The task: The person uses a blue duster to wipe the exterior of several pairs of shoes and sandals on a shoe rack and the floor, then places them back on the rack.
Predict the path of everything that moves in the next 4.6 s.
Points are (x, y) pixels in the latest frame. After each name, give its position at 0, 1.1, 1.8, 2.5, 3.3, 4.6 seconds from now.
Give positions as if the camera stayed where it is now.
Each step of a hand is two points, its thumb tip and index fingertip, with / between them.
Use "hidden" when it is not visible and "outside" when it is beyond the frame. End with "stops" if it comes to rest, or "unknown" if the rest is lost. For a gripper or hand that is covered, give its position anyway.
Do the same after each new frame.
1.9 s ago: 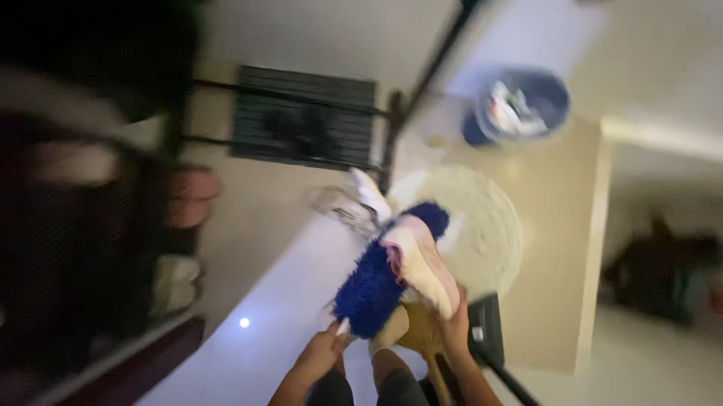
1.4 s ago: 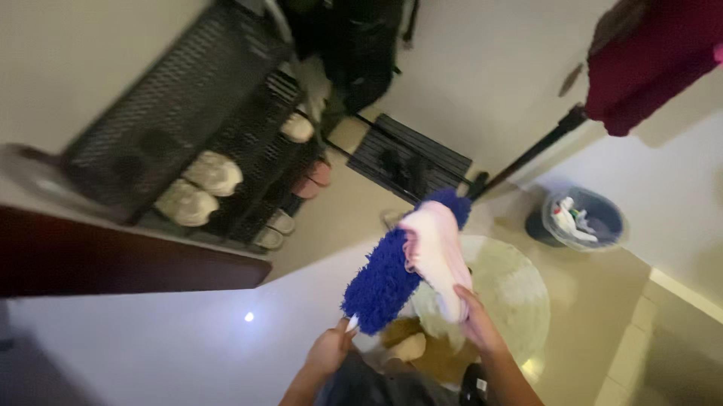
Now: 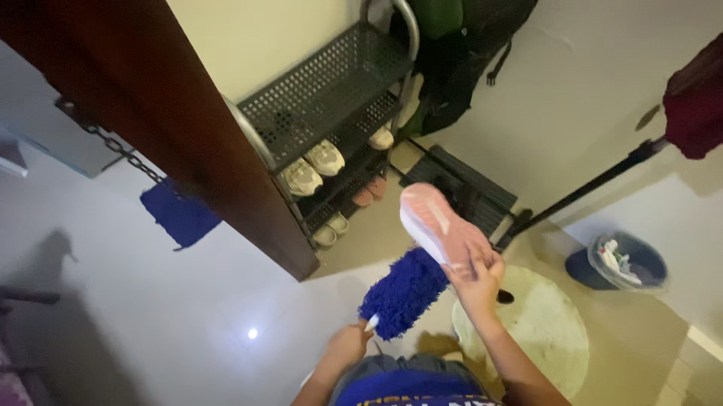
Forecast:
blue fluffy duster: (407, 289) (396, 208) (380, 267) (377, 259) (374, 245) (373, 253)
pink and white sneaker: (444, 229) (462, 246) (423, 250) (405, 258) (383, 175) (357, 173)
left hand: (372, 329)/(365, 326) (380, 305)/(374, 302) (363, 318)/(359, 318) (352, 326)/(347, 323) (374, 284)/(366, 278) (370, 275)/(358, 270)
right hand: (445, 269)/(469, 244) (473, 261)/(456, 267) (425, 289)/(442, 259) (444, 274)/(432, 278) (401, 185)/(402, 196) (360, 173)/(366, 169)

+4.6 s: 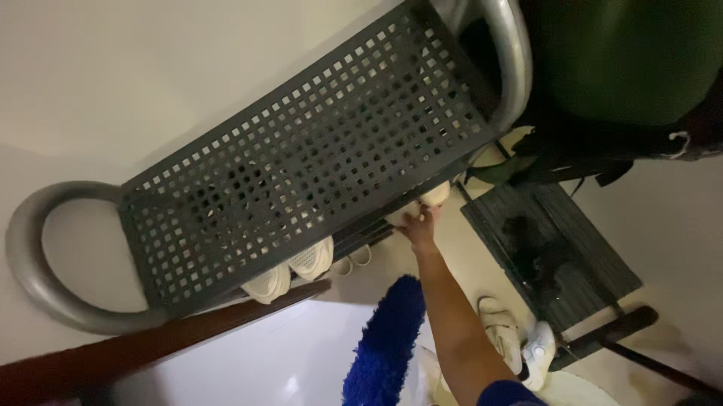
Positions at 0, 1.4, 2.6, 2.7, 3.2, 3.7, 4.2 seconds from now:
blue fluffy duster: (384, 347) (446, 382) (470, 363) (468, 362) (491, 382) (475, 370) (511, 403)
pink and white sneaker: (402, 212) (429, 201) stops
left hand: (367, 390)/(355, 368) outside (421, 390)/(420, 379) (419, 391)/(418, 380) outside outside outside
right hand: (406, 211)/(420, 201) outside outside outside outside outside outside

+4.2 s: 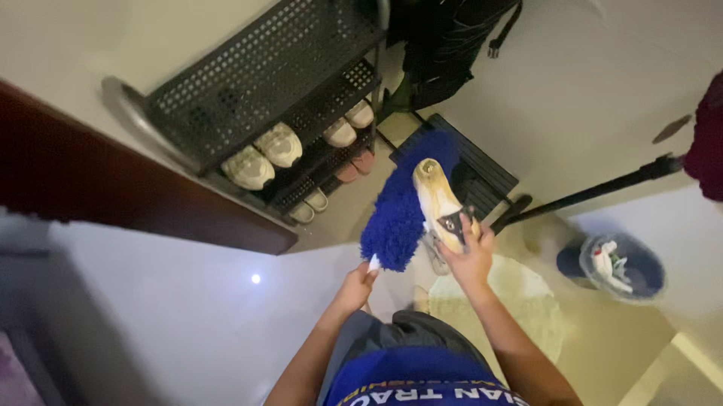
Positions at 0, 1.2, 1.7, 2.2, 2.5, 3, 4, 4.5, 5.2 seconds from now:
blue fluffy duster: (402, 205) (415, 154) (377, 191) (383, 213) (368, 220) (332, 254) (326, 249) (354, 256) (399, 256)
white cycling shoe with black heel: (442, 205) (463, 173) (474, 137) (429, 193) (411, 192) (334, 174) (309, 150) (328, 146) (328, 146)
white cycling shoe with black heel: (473, 249) (473, 249) (473, 249) (473, 249) (473, 249) (473, 249) (473, 249) (473, 249) (454, 245)
left hand: (372, 273)/(368, 273) (406, 253)/(400, 251) (395, 260)/(393, 260) (396, 274)/(392, 274) (385, 288)/(384, 287) (340, 297)/(337, 298) (323, 290)/(319, 285) (343, 291)/(340, 291) (373, 287)/(371, 280)
right hand: (444, 247)/(468, 219) (476, 164)/(459, 173) (468, 185)/(496, 148) (445, 231)/(445, 194) (433, 215)/(435, 196) (362, 190)/(362, 197) (317, 161)/(318, 164) (368, 187)/(368, 187) (457, 244)/(464, 240)

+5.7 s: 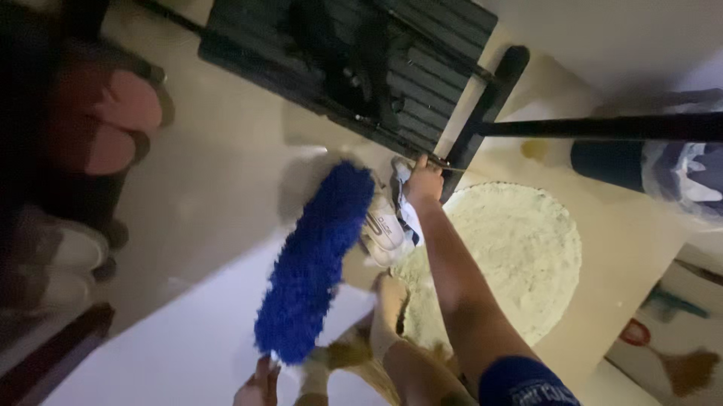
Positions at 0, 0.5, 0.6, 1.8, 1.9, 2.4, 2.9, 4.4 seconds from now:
blue fluffy duster: (314, 262) (288, 270) (272, 288) hidden hidden outside outside (112, 380)
white cycling shoe with black heel: (408, 201) (425, 254) (423, 275) hidden hidden hidden hidden outside
left hand: (277, 360)/(269, 344) outside/(243, 392) outside outside outside outside outside outside
right hand: (408, 184)/(424, 161) (431, 249)/(457, 233) (436, 272)/(469, 262) unknown

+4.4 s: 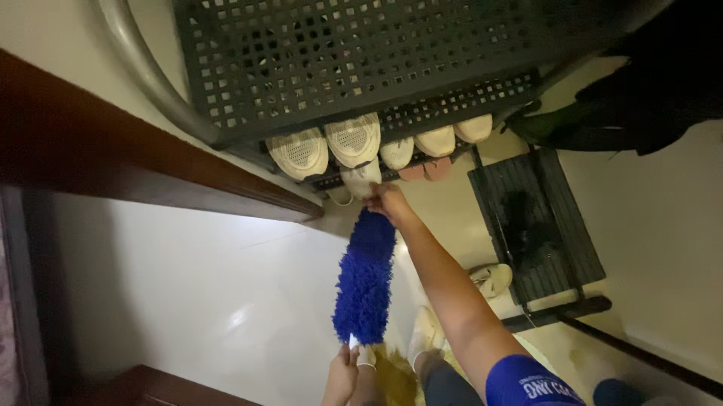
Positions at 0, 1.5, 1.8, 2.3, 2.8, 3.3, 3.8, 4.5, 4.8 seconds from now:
blue fluffy duster: (365, 277) (360, 257) (349, 271) (353, 282) (356, 267) (359, 274) (366, 269) stops
white cycling shoe with black heel: (361, 178) (400, 349) (402, 260) (366, 186) (355, 179) hidden hidden (356, 175) (355, 178)
left hand: (355, 345)/(354, 346) (358, 340)/(360, 332) (346, 331)/(354, 336) (353, 342)/(355, 343) (355, 336)/(356, 330) (359, 337)/(359, 325) (356, 335)/(358, 325) (355, 340)/(358, 332) (350, 342)/(354, 331)
right hand: (373, 184)/(367, 190) (447, 332)/(440, 322) (442, 287)/(439, 283) (381, 201)/(377, 208) (361, 156)/(362, 149) (372, 155)/(368, 153) (387, 158)/(382, 163) (348, 189)/(347, 181) (349, 187)/(352, 177)

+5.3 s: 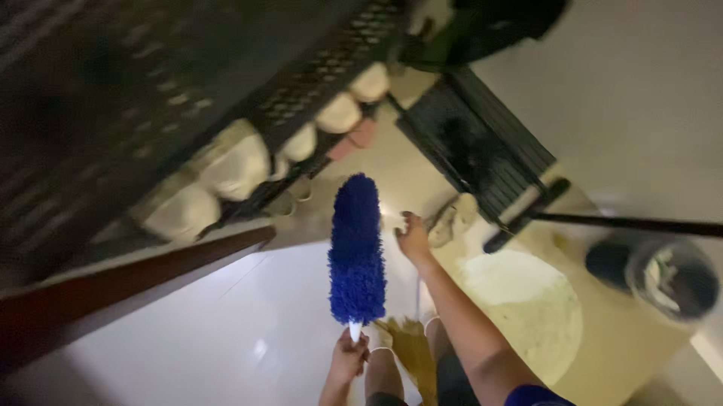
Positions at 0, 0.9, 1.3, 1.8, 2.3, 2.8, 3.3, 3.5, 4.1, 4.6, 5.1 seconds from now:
blue fluffy duster: (357, 250) (444, 225) (419, 223) (441, 207) (495, 197) (509, 219) (613, 364) (611, 317) (627, 211) (675, 101) outside
black strappy sandal: (483, 161) (483, 161) (523, 165) (561, 165) (662, 223) outside outside outside hidden hidden hidden
left hand: (366, 336)/(364, 334) (450, 283)/(446, 284) (420, 275)/(418, 276) (429, 271)/(426, 277) (474, 299)/(461, 285) (449, 333)/(449, 346) outside outside (550, 355)/(523, 322) (553, 330)/(536, 277) (203, 182)/(160, 111)
right hand: (396, 229)/(403, 214) (516, 222)/(526, 208) (485, 214)/(502, 201) (507, 215)/(513, 208) (524, 253)/(538, 229) outside/(673, 368) outside/(593, 390) outside outside outside (617, 132)/outside

